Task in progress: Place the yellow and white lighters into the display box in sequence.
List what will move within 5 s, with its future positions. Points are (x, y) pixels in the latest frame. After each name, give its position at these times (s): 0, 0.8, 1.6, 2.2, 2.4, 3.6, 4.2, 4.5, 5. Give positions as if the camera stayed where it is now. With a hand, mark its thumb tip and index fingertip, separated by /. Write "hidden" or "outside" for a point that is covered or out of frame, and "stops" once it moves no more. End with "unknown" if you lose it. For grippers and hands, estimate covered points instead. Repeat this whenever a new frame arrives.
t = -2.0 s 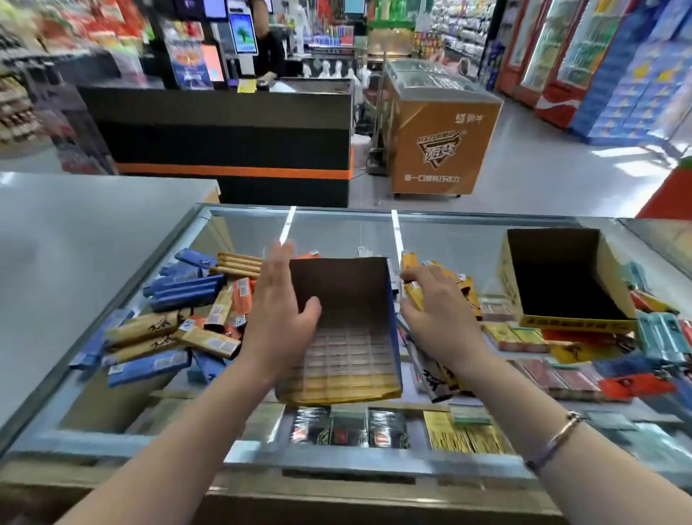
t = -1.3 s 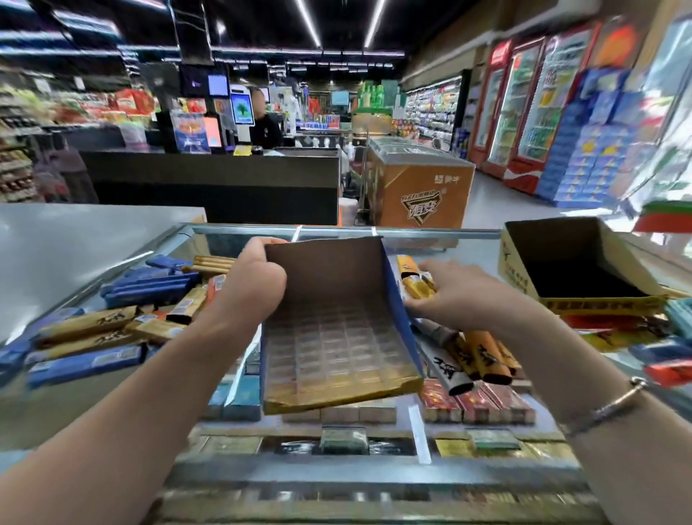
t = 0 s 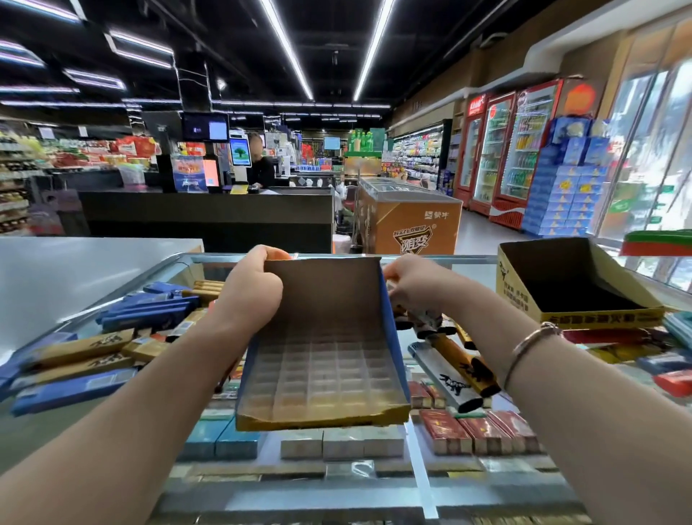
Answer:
cardboard display box with slotted tray: (323, 344) (333, 344) (349, 345) (349, 345) (349, 345) (349, 345) (349, 345) (349, 345) (358, 339)
yellow lighter: hidden (403, 262) (306, 290) (292, 296) (294, 295) (292, 303) stops
yellow lighter: hidden (416, 268) (362, 263) (357, 271) (357, 271) (350, 266) (364, 278) (344, 264) (303, 292)
white lighter: hidden (457, 287) (375, 272) (373, 278) (371, 279) (385, 299) (413, 297) (404, 305) (412, 276)
left hand: (267, 283)/(288, 257) (277, 278)/(291, 263) (317, 260)/(311, 248) (298, 265)/(306, 256) (298, 263)/(309, 255) (330, 253)/(330, 239) (338, 268)/(345, 253) (320, 246)/(325, 237) (312, 262)/(317, 243)
right hand: (378, 302)/(377, 301) (414, 288)/(395, 245) (340, 282)/(332, 231) (344, 289)/(333, 241) (343, 291)/(332, 243) (339, 280)/(337, 264) (351, 261)/(344, 279) (357, 279)/(337, 280) (386, 227)/(382, 216)

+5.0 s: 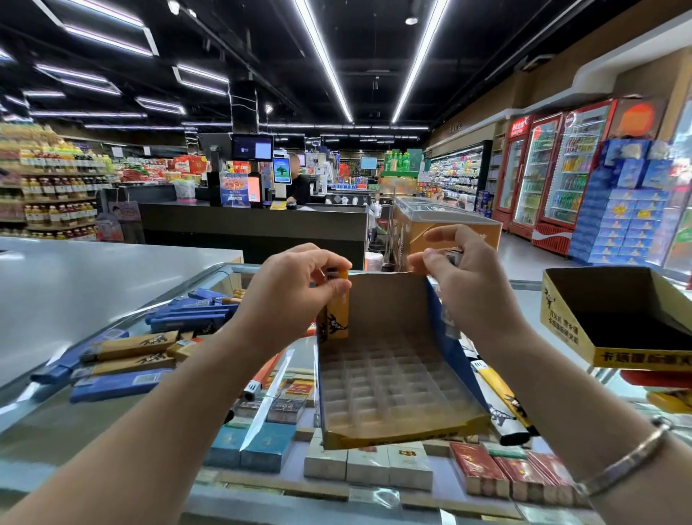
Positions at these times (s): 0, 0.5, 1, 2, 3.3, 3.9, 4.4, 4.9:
yellow lighter: (337, 307) (326, 306) (324, 306) (333, 312) (330, 322) stops
white lighter: (450, 298) (437, 320) (424, 299) (427, 305) (368, 293) (355, 309) (353, 310) (351, 319)
left hand: (348, 278)/(353, 260) (336, 279)/(341, 266) (334, 274)/(340, 266) (347, 294)/(345, 260) (355, 266)/(366, 247) (362, 280)/(374, 262) (360, 278)/(370, 260) (361, 278)/(367, 280)
right hand: (424, 246)/(420, 236) (405, 276)/(395, 259) (410, 288)/(393, 271) (397, 248)/(401, 256) (414, 265)/(409, 256) (407, 299)/(395, 277) (402, 296)/(395, 275) (399, 298)/(393, 276)

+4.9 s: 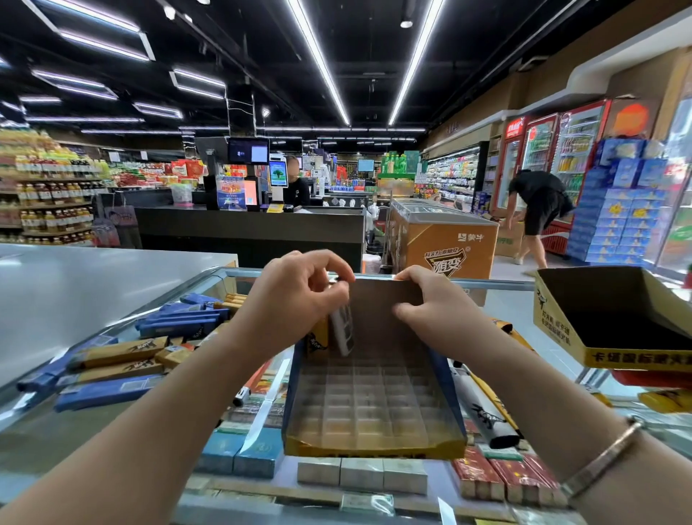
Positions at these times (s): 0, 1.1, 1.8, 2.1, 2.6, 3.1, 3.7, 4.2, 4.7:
left hand: (351, 281)/(357, 283) (346, 279)/(343, 277) (350, 283)/(351, 279) (340, 290)/(338, 261) (340, 295)/(326, 278) stops
right hand: (391, 300)/(385, 279) (393, 298)/(383, 278) (391, 299)/(382, 278) (424, 270)/(427, 253) (424, 333)/(468, 315) (434, 334)/(466, 313) (465, 323)/(456, 320) (433, 352)/(446, 324) (446, 303)/(453, 278)

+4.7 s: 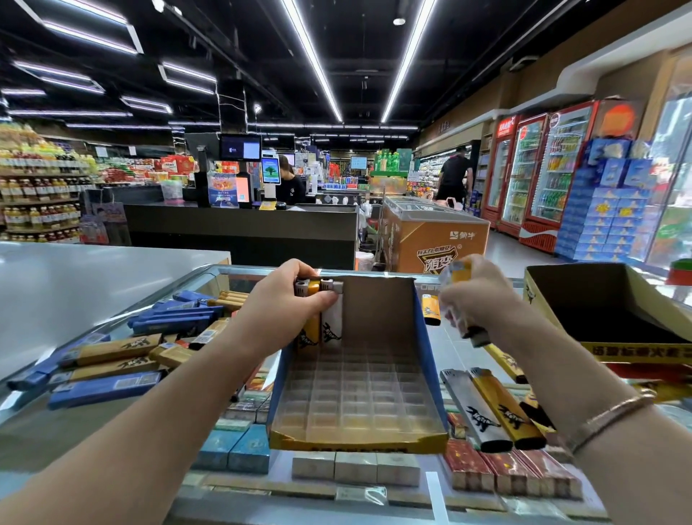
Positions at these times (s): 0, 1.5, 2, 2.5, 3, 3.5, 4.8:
cardboard display box with slotted tray: (358, 364) (371, 365) stops
white lighter: (456, 308) (353, 300) (358, 306) (344, 317) (344, 318) (342, 318) hidden
white lighter: (467, 317) (425, 300) (448, 312) (447, 313) (442, 295) (398, 285) (344, 325)
yellow lighter: (465, 288) (436, 280) (449, 279) (442, 279) (452, 275) (430, 277) (434, 291)
left hand: (335, 290)/(321, 278) (339, 271)/(336, 270) (352, 293)/(352, 287) (349, 293)/(351, 284) (340, 294)/(353, 283) (376, 291)/(377, 278) (355, 300)/(357, 299)
right hand: (438, 298)/(444, 274) (391, 268)/(401, 248) (411, 260)/(424, 245) (409, 259)/(418, 240) (415, 266)/(422, 244) (391, 271)/(388, 234) (399, 275)/(400, 259)

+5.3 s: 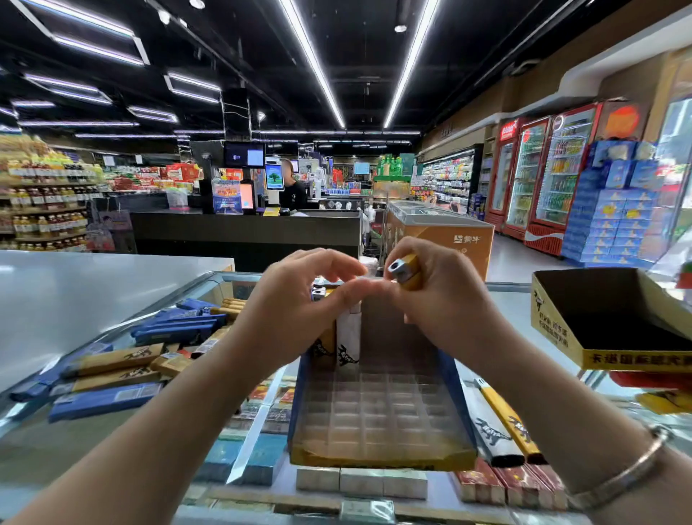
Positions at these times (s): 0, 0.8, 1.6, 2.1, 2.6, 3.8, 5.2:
cardboard display box with slotted tray: (382, 379) (382, 377) (381, 373) (380, 372) (380, 361) (390, 361) (389, 386)
yellow lighter: (408, 273) (338, 308) (319, 327) (324, 334) stops
yellow lighter: hidden hidden hidden hidden hidden (591, 437) (393, 349)
yellow lighter: (512, 423) (512, 423) (512, 423) (512, 423) (545, 425) hidden (406, 314)
white lighter: (492, 427) (492, 427) (492, 427) (492, 427) (516, 437) hidden (422, 342)
left hand: (380, 280)/(372, 274) (336, 272)/(351, 260) (329, 302)/(336, 299) (346, 334)/(339, 274) (346, 332)/(338, 273) (350, 329)/(340, 268) (383, 299)/(388, 278)
right hand: (363, 282)/(388, 276) (350, 336)/(363, 272) (424, 311)/(383, 283) (456, 324)/(481, 323) (455, 416)/(463, 371) (541, 408)/(590, 415) (362, 336)/(367, 297)

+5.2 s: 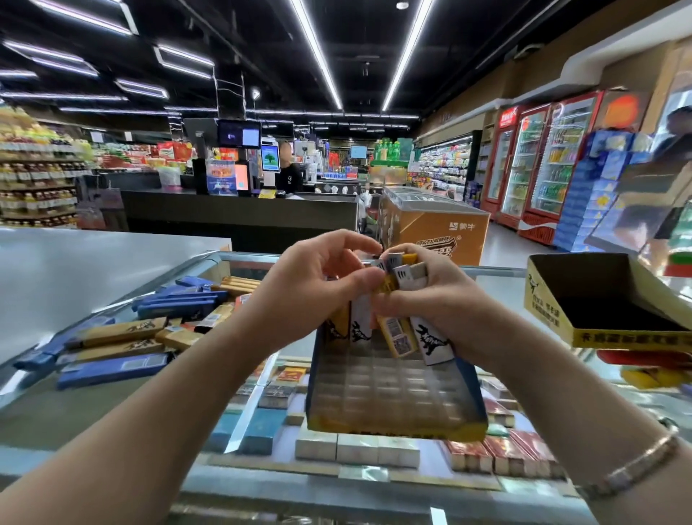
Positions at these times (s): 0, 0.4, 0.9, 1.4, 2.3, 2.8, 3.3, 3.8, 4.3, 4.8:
yellow lighter: (395, 323) (413, 306) (347, 296) (335, 311) (337, 314) (335, 317) (335, 317) hidden hidden hidden
yellow lighter: (411, 287) (414, 329) (429, 286) (419, 290) (415, 291) (404, 301) (387, 306) (339, 302) (337, 307) (334, 308)
white lighter: (425, 314) (438, 318) (447, 286) (435, 296) (430, 301) (427, 314) (418, 323) (456, 293) (452, 298) (450, 298)
left hand: (387, 274)/(392, 255) (378, 278)/(393, 270) (360, 266)/(360, 254) (354, 276)/(360, 268) (354, 286)/(358, 282) (366, 257)/(365, 255) (385, 277)/(390, 268) (346, 276)/(361, 265) (342, 288)/(356, 272) (345, 293)/(352, 279)
right hand: (365, 310)/(370, 273) (387, 275)/(373, 289) (410, 242)/(418, 247) (399, 252)/(404, 251) (395, 253)/(401, 252) (385, 306)/(365, 267) (377, 320)/(347, 263) (436, 281)/(425, 254) (426, 282)/(414, 261) (426, 282)/(416, 262)

